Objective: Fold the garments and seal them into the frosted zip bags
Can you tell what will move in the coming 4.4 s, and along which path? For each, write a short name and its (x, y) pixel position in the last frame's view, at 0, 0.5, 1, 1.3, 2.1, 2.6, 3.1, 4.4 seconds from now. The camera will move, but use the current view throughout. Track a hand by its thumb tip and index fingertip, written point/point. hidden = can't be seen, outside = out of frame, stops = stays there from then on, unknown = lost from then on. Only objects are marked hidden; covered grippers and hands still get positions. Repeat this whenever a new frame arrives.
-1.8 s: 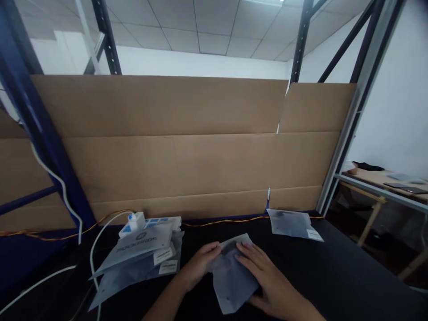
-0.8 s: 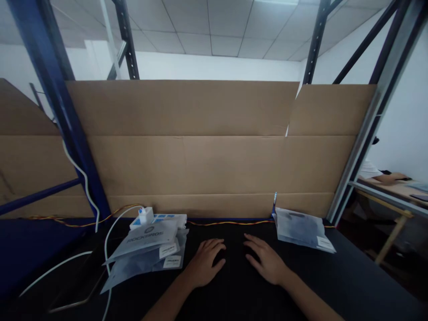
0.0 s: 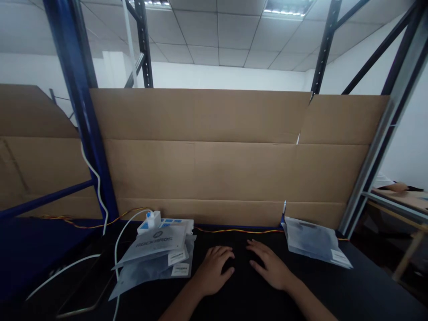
frosted ROCKBROS zip bag: (156, 242) (156, 242) (156, 242) (156, 242) (218, 247) (243, 292) (249, 317) (247, 308)
left hand: (231, 271)/(236, 261) (232, 272)/(237, 261) (232, 273)/(238, 262) (233, 274)/(240, 270) (206, 257)/(213, 251) (221, 260)/(226, 257) (248, 296)/(246, 287) (226, 261)/(231, 264)
right hand: (252, 262)/(246, 248) (255, 263)/(249, 251) (258, 267)/(252, 253) (259, 265)/(253, 254) (260, 258)/(255, 256) (263, 278)/(257, 275) (241, 294)/(244, 301) (267, 251)/(264, 244)

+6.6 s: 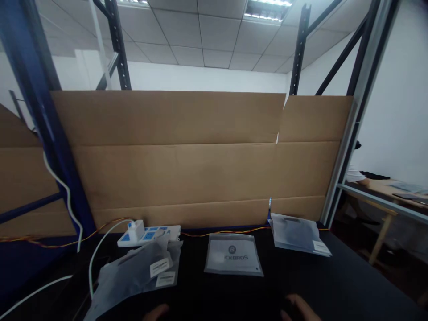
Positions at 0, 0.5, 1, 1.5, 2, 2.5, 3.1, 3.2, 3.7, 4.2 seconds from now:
black garment: hidden hidden outside (238, 311) (231, 304) (231, 307) stops

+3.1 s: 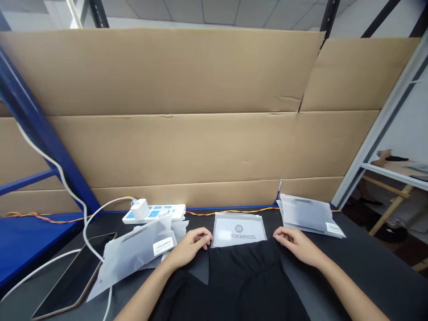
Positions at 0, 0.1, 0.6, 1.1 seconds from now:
left hand: (212, 236)/(212, 242) (212, 236)/(212, 242) (212, 236)/(212, 242) (216, 250)/(216, 253)

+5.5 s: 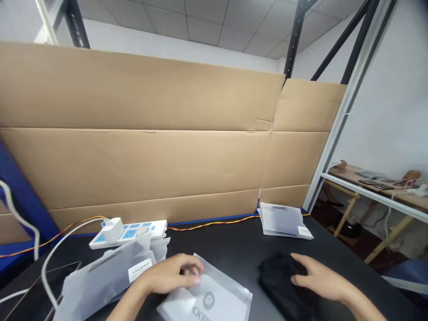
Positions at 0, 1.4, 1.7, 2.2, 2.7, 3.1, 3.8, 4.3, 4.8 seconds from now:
frosted ROCKBROS zip bag: (211, 299) (215, 307) (221, 315) (232, 318) (226, 317) (219, 320) (211, 307) (233, 317) (245, 281)
black garment: (286, 285) (240, 265) (239, 276) (231, 274) (226, 269) hidden hidden hidden hidden
left hand: (199, 281)/(204, 275) (219, 272)/(221, 264) (223, 281)/(224, 269) (208, 297)/(206, 291) (214, 278)/(208, 278) (212, 277)/(204, 279) (208, 257)/(200, 261) (222, 264)/(220, 272) (215, 270)/(207, 276)
right hand: (297, 277)/(288, 261) (244, 278)/(233, 265) (245, 295)/(235, 283) (239, 270)/(233, 264) (230, 276)/(232, 265) (229, 282)/(224, 286) (235, 292)/(227, 284) (224, 271)/(227, 266) (251, 234)/(254, 234)

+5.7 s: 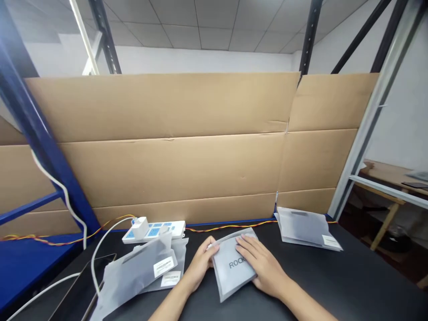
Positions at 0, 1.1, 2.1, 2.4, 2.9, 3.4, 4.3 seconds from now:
frosted ROCKBROS zip bag: (235, 262) (305, 224) stops
frosted zip bag with white label: (134, 272) (134, 272) (134, 272) (134, 272) (141, 270) (160, 272) (249, 309)
left hand: (218, 242)/(215, 251) (229, 271)/(236, 257) (229, 270)/(236, 258) (229, 270)/(236, 261) (159, 237)/(157, 241) (180, 241)/(174, 248) (233, 281)/(231, 285)
right hand: (251, 270)/(235, 248) (241, 262)/(232, 247) (243, 261)/(234, 247) (244, 261)/(235, 247) (244, 261)/(236, 248) (243, 259)/(236, 249) (235, 285)/(240, 292)

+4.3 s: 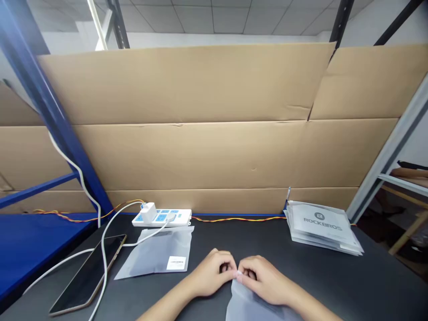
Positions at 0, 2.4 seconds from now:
frosted zip bag with white label: (254, 305) (219, 234)
left hand: (238, 273)/(236, 277) (221, 253)/(228, 243)
right hand: (240, 278)/(244, 285) (288, 257)/(286, 258)

